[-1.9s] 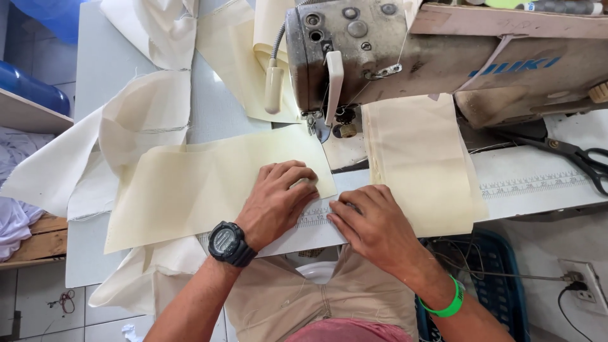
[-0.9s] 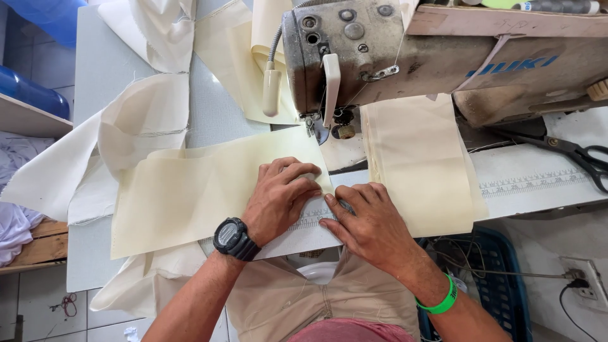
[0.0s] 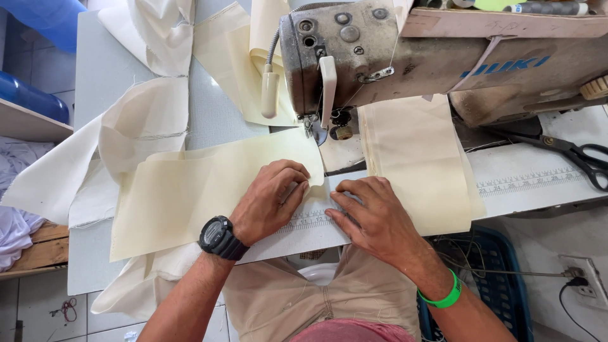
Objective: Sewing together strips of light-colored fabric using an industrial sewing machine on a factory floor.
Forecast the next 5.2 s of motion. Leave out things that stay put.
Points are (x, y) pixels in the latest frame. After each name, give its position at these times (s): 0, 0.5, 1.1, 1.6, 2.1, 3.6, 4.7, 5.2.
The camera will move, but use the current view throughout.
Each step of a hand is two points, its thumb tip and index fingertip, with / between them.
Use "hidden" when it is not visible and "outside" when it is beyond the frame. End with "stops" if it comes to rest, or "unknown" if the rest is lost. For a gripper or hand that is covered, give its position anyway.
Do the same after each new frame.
cream fabric strip: (211, 193) (211, 192) (210, 192) (209, 191) (208, 185) (207, 141) (198, 145) (202, 125)
cream fabric strip: (169, 156) (175, 153) (176, 150) (178, 145) (187, 127) hidden hidden hidden
left hand: (307, 185)/(307, 186) (309, 194)/(313, 187) (310, 195)/(312, 189) (311, 195)/(313, 183) (307, 193)/(311, 179) (298, 136)/(297, 127) (294, 129)/(297, 116) (224, 170)/(217, 163)
right hand: (329, 212)/(327, 195) (321, 223)/(319, 200) (323, 222)/(320, 199) (325, 220)/(320, 200) (319, 218)/(316, 198) (309, 177)/(313, 145) (470, 152)/(501, 131) (453, 192)/(466, 198)

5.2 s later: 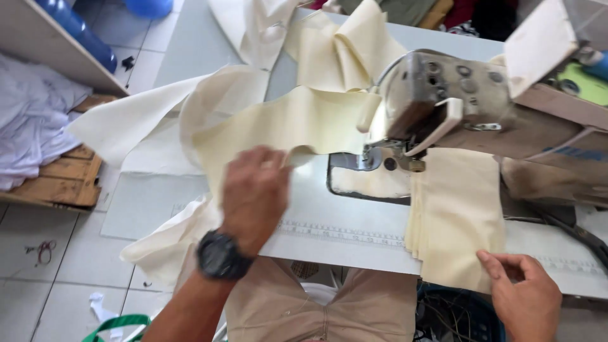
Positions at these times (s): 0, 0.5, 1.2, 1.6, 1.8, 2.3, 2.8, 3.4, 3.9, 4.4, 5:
cream fabric strip: (280, 123) (284, 126) (272, 121) (272, 121) (266, 120) (265, 117) (277, 121) (285, 120) (338, 164) (365, 154) (352, 147)
cream fabric strip: (461, 217) (479, 222) (395, 300) (293, 214) (295, 214) (282, 215) (281, 214) (289, 212) (254, 212) (253, 209) (258, 210)
left hand: (289, 170)/(285, 161) (220, 150)/(218, 150) (295, 295)/(300, 265) (209, 188)/(206, 158) (187, 153)/(179, 153) (190, 91)/(184, 96) (195, 106)/(190, 92) (211, 113)/(204, 117) (357, 238)/(350, 233) (381, 187)/(378, 189) (376, 182)/(371, 182)
right hand: (483, 255)/(492, 264) (524, 244)/(548, 242) (463, 269)/(452, 249) (376, 193)/(381, 163) (373, 199)/(379, 175) (347, 227)/(352, 216) (350, 228)/(355, 213) (356, 229)/(359, 217) (360, 212)/(361, 219) (365, 231)/(372, 217) (396, 227)/(392, 219)

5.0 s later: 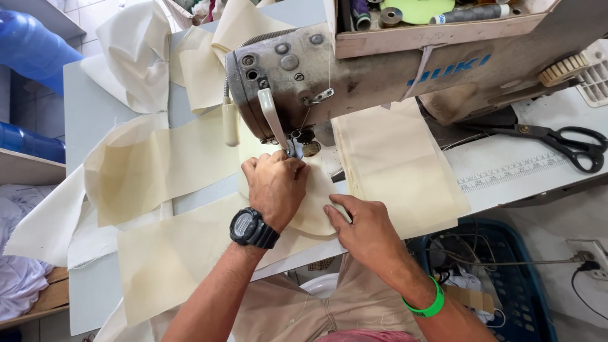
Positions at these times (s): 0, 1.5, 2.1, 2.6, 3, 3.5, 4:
cream fabric strip: (258, 150) (230, 146) (232, 140) (234, 138) (232, 135) (240, 159) (243, 158)
cream fabric strip: (190, 252) (170, 238) (170, 234) (168, 234) (170, 236) (177, 233) (179, 224)
left hand: (306, 169)/(302, 170) (288, 175)/(280, 161) (295, 179)/(275, 157) (297, 184)/(270, 159) (295, 186)/(270, 159) (290, 213)/(288, 210) (291, 215)/(289, 216)
right hand: (332, 206)/(333, 198) (293, 212)/(298, 197) (306, 211)/(311, 192) (457, 122)/(498, 108) (439, 160)/(484, 123) (319, 222)/(310, 213) (320, 224)/(310, 216)

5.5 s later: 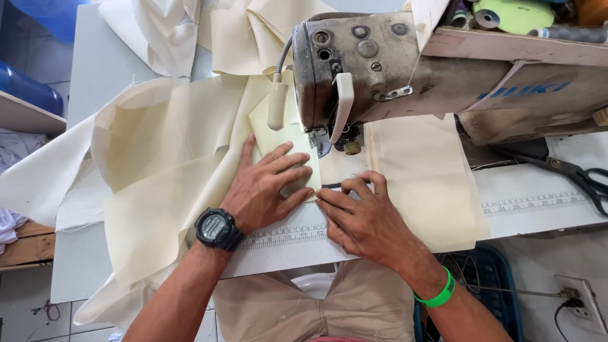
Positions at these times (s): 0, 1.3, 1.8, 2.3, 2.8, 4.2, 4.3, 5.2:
cream fabric strip: (275, 138) (255, 84) (250, 78) (250, 71) (241, 97) (242, 79) stops
cream fabric strip: (171, 199) (172, 171) (169, 173) (170, 169) (152, 174) (212, 150) stops
cream fabric strip: (423, 182) (423, 182) (423, 182) (423, 182) (423, 182) (426, 182) (433, 182) (222, 242)
left hand: (312, 191)/(312, 171) (302, 141)/(300, 123) (300, 135)/(298, 116) (299, 130)/(299, 113) (243, 111)/(235, 83) (344, 235)/(336, 210) (369, 253)/(370, 202) (146, 215)/(148, 218)
right hand: (327, 216)/(316, 200) (499, 156)/(535, 128) (493, 166)/(544, 136) (490, 173)/(524, 145) (504, 208)/(514, 175) (467, 200)/(473, 198) (467, 211)/(467, 204) (320, 193)/(313, 178)

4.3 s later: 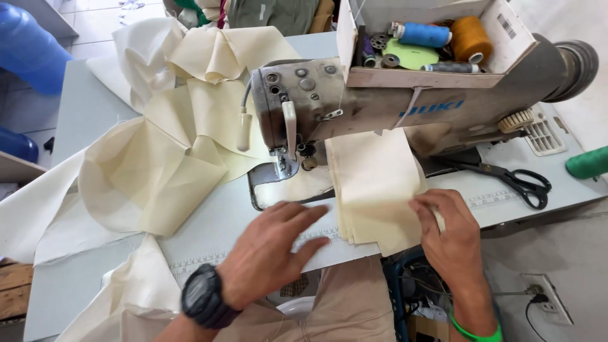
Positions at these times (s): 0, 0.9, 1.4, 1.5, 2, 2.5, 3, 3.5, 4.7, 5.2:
cream fabric strip: (382, 188) (203, 257) (219, 237) (217, 240) (226, 235) (175, 272) (175, 272) (194, 262) (212, 200) (185, 217)
cream fabric strip: hidden (382, 183) (382, 183) (382, 183) (401, 186) (343, 337) (210, 225) (195, 249) (197, 252) (176, 237)
left hand: (331, 250)/(330, 208) (131, 238)/(133, 242) (233, 241)/(218, 205) (226, 240)/(211, 205) (258, 250)/(255, 217) outside (200, 241)/(191, 183) (276, 188)/(271, 192) (304, 194)/(289, 183) (283, 182)/(272, 166)
right hand: (415, 211)/(414, 205) (290, 207)/(283, 194) (321, 238)/(316, 232) (374, 221)/(368, 217) (435, 207)/(443, 194) (416, 310)/(396, 287) (275, 201)/(274, 198) (294, 237)/(305, 221) (300, 235)/(301, 223) (285, 218)/(286, 205)

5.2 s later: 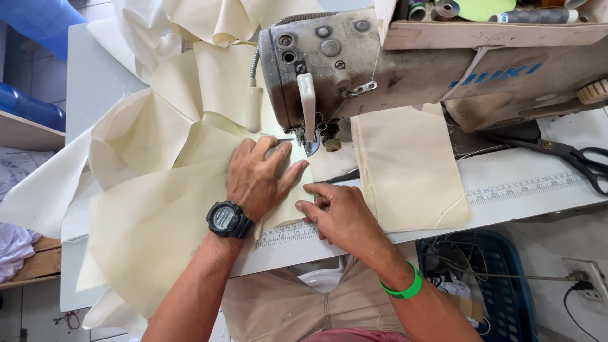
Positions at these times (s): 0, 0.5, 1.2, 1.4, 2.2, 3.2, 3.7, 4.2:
cream fabric strip: (176, 237) (166, 206) (146, 220) (137, 227) (176, 200) (175, 193) (165, 196) (146, 191)
cream fabric strip: (190, 223) (197, 228) (199, 228) (196, 230) (206, 230) (203, 229) (200, 224) (196, 212)
left hand: (302, 164)/(290, 146) (305, 166)/(293, 146) (313, 173)/(288, 149) (314, 175)/(288, 150) (311, 216)/(314, 209) (300, 222)/(308, 213) (307, 203)/(310, 192) (303, 204)/(304, 188)
right hand: (303, 206)/(305, 190) (343, 202)/(343, 186) (485, 151)/(521, 132) (480, 167)/(537, 133) (334, 225)/(329, 215) (329, 228)/(320, 213) (328, 227)/(319, 214) (322, 229)/(312, 214)

